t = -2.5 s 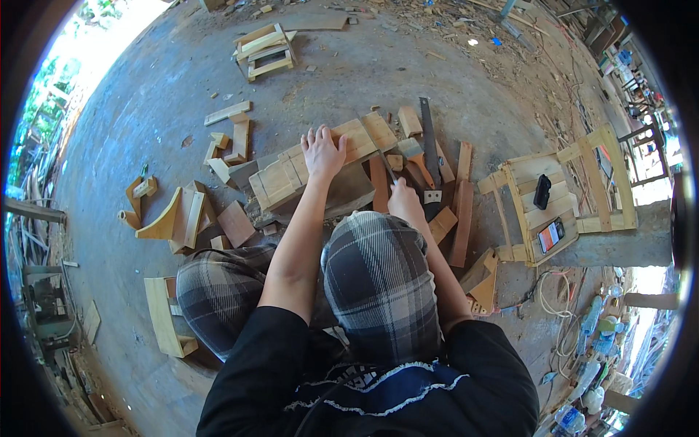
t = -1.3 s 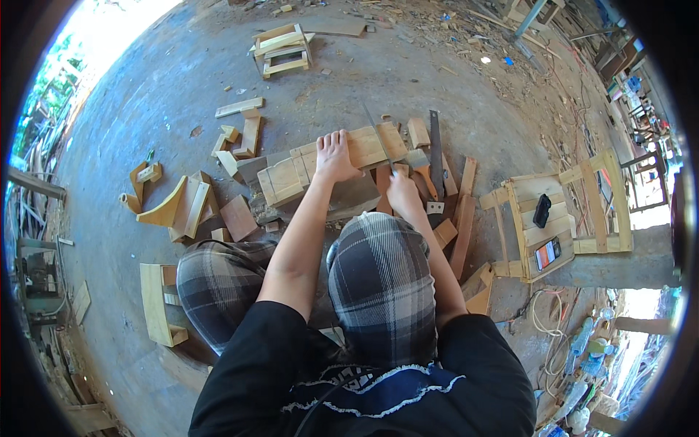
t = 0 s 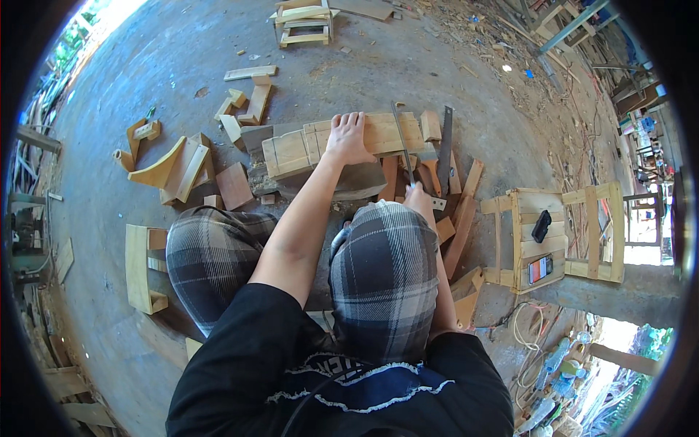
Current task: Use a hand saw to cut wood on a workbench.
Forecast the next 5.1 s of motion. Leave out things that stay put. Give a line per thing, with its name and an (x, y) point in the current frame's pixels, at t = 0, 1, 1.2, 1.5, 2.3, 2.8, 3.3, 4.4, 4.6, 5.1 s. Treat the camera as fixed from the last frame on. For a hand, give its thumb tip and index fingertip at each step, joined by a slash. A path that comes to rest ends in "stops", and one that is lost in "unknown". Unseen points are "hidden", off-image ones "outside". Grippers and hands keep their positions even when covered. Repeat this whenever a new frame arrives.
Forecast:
narrow hand saw with white handle: (406, 155) (398, 139) (412, 175) (403, 140) (400, 124) (410, 153) (395, 137) (391, 132) (388, 122) (396, 150)
right hand: (408, 190)/(412, 194) (408, 177)/(412, 179) (418, 215)/(421, 217) (408, 172)/(411, 175) (404, 156)/(407, 159) (417, 185)/(420, 189) (409, 175)/(412, 173) (393, 159)/(398, 158) (391, 149)/(396, 148) (405, 187)/(409, 185)

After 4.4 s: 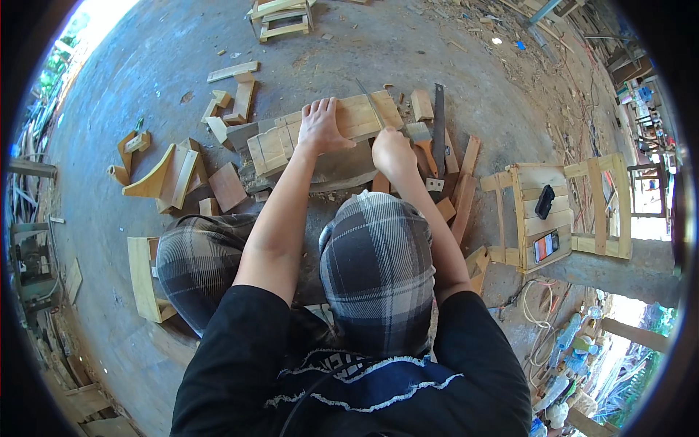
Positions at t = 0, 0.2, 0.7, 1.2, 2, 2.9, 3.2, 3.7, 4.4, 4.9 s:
narrow hand saw with white handle: (378, 115) (375, 105) (386, 133) (386, 132) (379, 117) (390, 136) (372, 93) (385, 117) (373, 111) (395, 143)
right hand: (383, 142)/(389, 141) (381, 132)/(386, 130) (398, 170)/(402, 168) (401, 165)/(403, 162) (397, 152)/(400, 151) (409, 171)/(412, 175) (382, 119)/(386, 118) (396, 149)/(400, 149) (389, 141)/(393, 141) (411, 186)/(415, 186)

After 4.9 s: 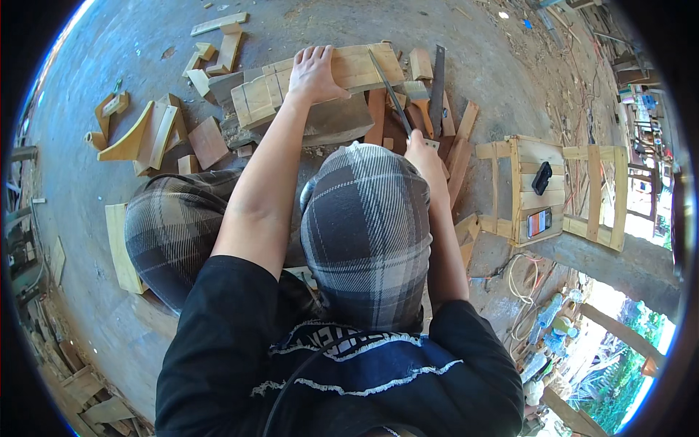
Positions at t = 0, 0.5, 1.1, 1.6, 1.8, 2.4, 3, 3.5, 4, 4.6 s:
narrow hand saw with white handle: (394, 98) (378, 74) (374, 73) (369, 59) (387, 93) (387, 85) (379, 96) (375, 77) (370, 54) (387, 90)
right hand: (409, 145)/(413, 145) (393, 114)/(396, 113) (387, 115)/(392, 116) (381, 96)/(386, 96) (392, 140)/(396, 142) (405, 131)/(410, 134) (384, 153)/(398, 149) (385, 122)/(389, 118) (379, 97)/(383, 96) (391, 139)/(398, 140)

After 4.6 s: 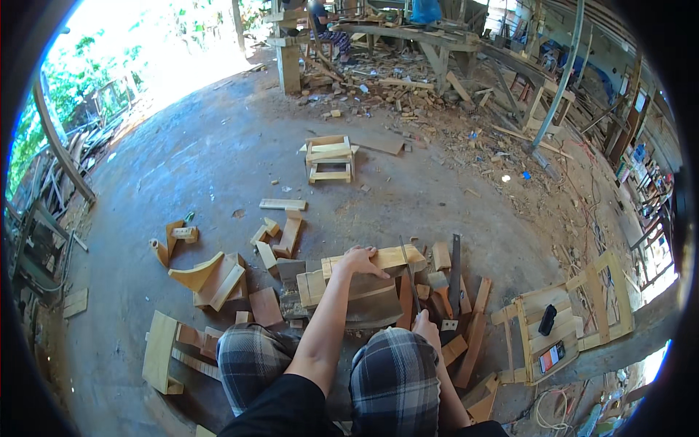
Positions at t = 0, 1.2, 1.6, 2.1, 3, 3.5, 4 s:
narrow hand saw with white handle: (413, 284) (413, 278) (415, 271) (429, 259) (413, 265) (409, 255) (409, 267)
left hand: (385, 281)/(373, 249) (372, 274)/(373, 254) (380, 271)/(372, 252) (372, 271)/(373, 250) (383, 270)/(375, 246) stops
right hand: (415, 321)/(421, 322) (420, 314)/(422, 315) (423, 309)/(425, 312) (440, 298)/(442, 303) (422, 302)/(424, 306) (417, 288)/(420, 288) (422, 306)/(425, 306)

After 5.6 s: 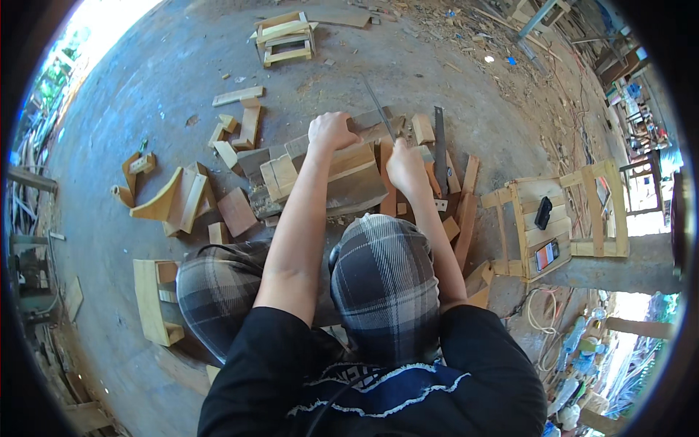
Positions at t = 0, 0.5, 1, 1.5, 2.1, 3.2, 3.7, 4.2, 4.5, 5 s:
narrow hand saw with white handle: (384, 118) (410, 120) (395, 137) (396, 142) (391, 137) (394, 140) (390, 120) (381, 105) (382, 106) (395, 129)
right hand: (398, 155)/(401, 151) (421, 174)/(423, 178) (408, 180)/(410, 185) (408, 181)/(411, 186) (406, 179)/(408, 177) (407, 186)/(409, 187) (403, 160)/(408, 164) (395, 137)/(398, 139) (395, 138)/(398, 140) (409, 170)/(411, 174)

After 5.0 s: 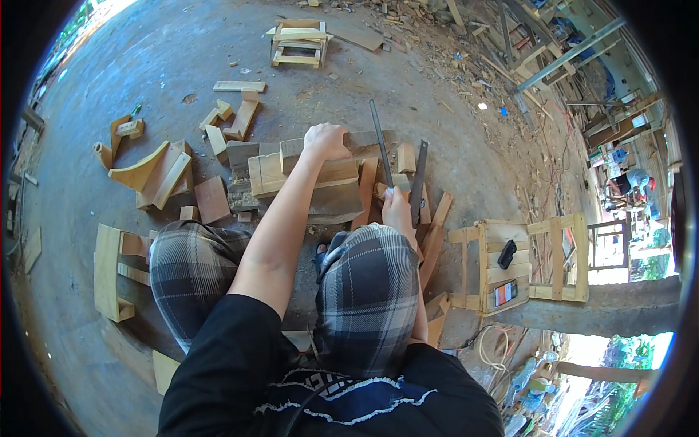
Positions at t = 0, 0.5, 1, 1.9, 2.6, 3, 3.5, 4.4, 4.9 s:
narrow hand saw with white handle: (383, 152) (383, 153) (399, 175) (386, 181) (385, 175) (380, 170) (383, 187) (385, 171) (379, 148)
light wooden plank with pencil marks: (337, 144) (339, 146) (340, 159) (336, 169) (333, 161) (333, 160) (337, 161) stops
left hand: (348, 156)/(343, 138) (349, 155)/(345, 139) (369, 172)/(353, 154) (357, 193)/(357, 164) (338, 189)/(336, 142) (326, 152)/(309, 138) (317, 149)/(298, 143) (326, 147)/(308, 143) (328, 149)/(311, 145)
right hand: (388, 193)/(389, 197) (385, 192)/(385, 194) (389, 208)/(386, 209) (380, 219)/(377, 221) (379, 211)/(379, 210) (378, 208)/(379, 204) (378, 213)/(380, 209) (400, 209)/(403, 197) (386, 185)/(389, 167)

